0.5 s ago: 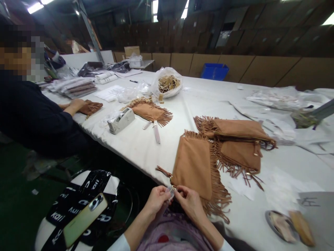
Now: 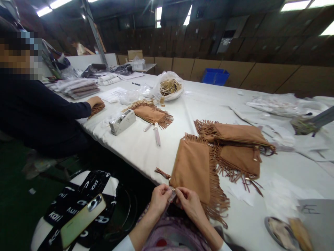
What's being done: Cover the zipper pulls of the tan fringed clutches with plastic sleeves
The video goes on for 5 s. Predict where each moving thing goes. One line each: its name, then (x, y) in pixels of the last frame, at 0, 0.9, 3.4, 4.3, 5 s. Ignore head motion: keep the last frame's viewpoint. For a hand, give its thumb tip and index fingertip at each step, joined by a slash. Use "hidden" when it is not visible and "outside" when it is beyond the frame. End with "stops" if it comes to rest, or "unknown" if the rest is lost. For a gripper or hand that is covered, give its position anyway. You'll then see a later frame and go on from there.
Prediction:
wrist strap in long plastic sleeve: (170, 198) (167, 198) (170, 204) (168, 204) (169, 202)
left hand: (174, 190)/(172, 193) (170, 190)/(171, 194) (177, 205)/(170, 210) (169, 203)/(171, 209) (171, 201)/(172, 197)
right hand: (176, 189)/(174, 195) (170, 189)/(172, 202) outside (172, 199)/(174, 211) (172, 197)/(176, 210)

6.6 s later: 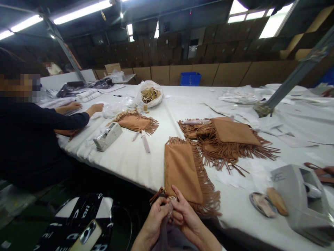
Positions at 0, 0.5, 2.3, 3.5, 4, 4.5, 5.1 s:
tan fringed clutch: (183, 172) (183, 173) hidden hidden hidden (189, 178) (188, 175)
wrist strap in long plastic sleeve: (165, 227) (167, 221) hidden hidden hidden hidden (195, 223)
small clear plastic sleeve: hidden hidden hidden hidden (261, 191) (241, 191) (208, 184)
left hand: (169, 202)/(169, 203) (158, 187)/(159, 189) unknown
right hand: (172, 199)/(173, 186) (171, 204)/(170, 188) (279, 207)/(279, 198) (266, 190)/(270, 185) (260, 197)/(254, 193) (244, 187)/(239, 189) (208, 181)/(205, 181)

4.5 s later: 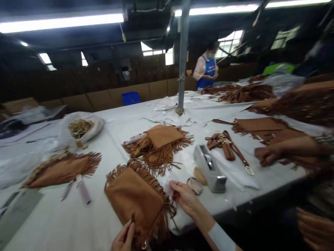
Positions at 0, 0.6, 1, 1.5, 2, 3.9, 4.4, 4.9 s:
tan fringed clutch: (137, 201) (133, 198) (132, 196) (132, 195) (132, 197) (133, 199) stops
small clear plastic sleeve: (170, 185) (146, 198) (138, 203) (133, 220) outside outside outside outside
left hand: (134, 219)/(133, 218) (136, 220)/(139, 215) (136, 220)/(139, 216) (134, 226)/(130, 221) outside (131, 250)/outside outside outside
right hand: (170, 182)/(170, 184) (144, 196)/(145, 196) (137, 202)/(137, 203) (128, 225)/(128, 227) outside/(117, 247) outside outside outside

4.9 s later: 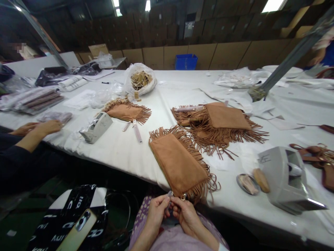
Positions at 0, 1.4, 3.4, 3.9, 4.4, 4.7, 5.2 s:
small clear plastic sleeve: (169, 197) (161, 207) hidden hidden (165, 203) stops
left hand: (171, 196)/(173, 199) (154, 195)/(155, 193) unknown
right hand: (170, 196)/(172, 201) (166, 193)/(170, 204) (323, 220)/(309, 219) (225, 214)/(222, 215) (167, 200)/(172, 216) (168, 200)/(172, 210) (168, 197)/(174, 209)

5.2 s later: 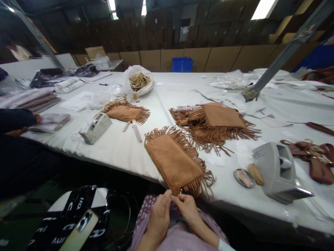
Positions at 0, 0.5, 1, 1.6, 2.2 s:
small clear plastic sleeve: (170, 199) (171, 200) (168, 198) (171, 198) (161, 195)
left hand: (169, 200)/(171, 191) (171, 197)/(171, 198) (168, 194)/(168, 196) (170, 196)/(169, 195) (158, 196)/(159, 194)
right hand: (170, 194)/(176, 205) (174, 198)/(173, 206) (179, 199)/(179, 207) (176, 197)/(173, 182) (191, 190)/(189, 181)

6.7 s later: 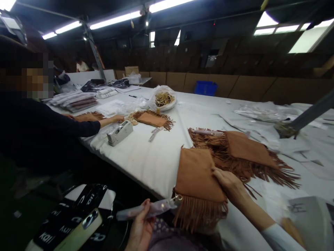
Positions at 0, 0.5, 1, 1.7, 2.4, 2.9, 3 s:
wrist strap in long plastic sleeve: hidden hidden (145, 230) (146, 229) (153, 228) (168, 217) (169, 217)
right hand: (221, 177)/(212, 175) (174, 219)/(171, 224) (174, 204)/(173, 209) (172, 207)/(173, 208) (173, 209)/(174, 209) (187, 206)/(182, 200) (186, 208)/(178, 202)

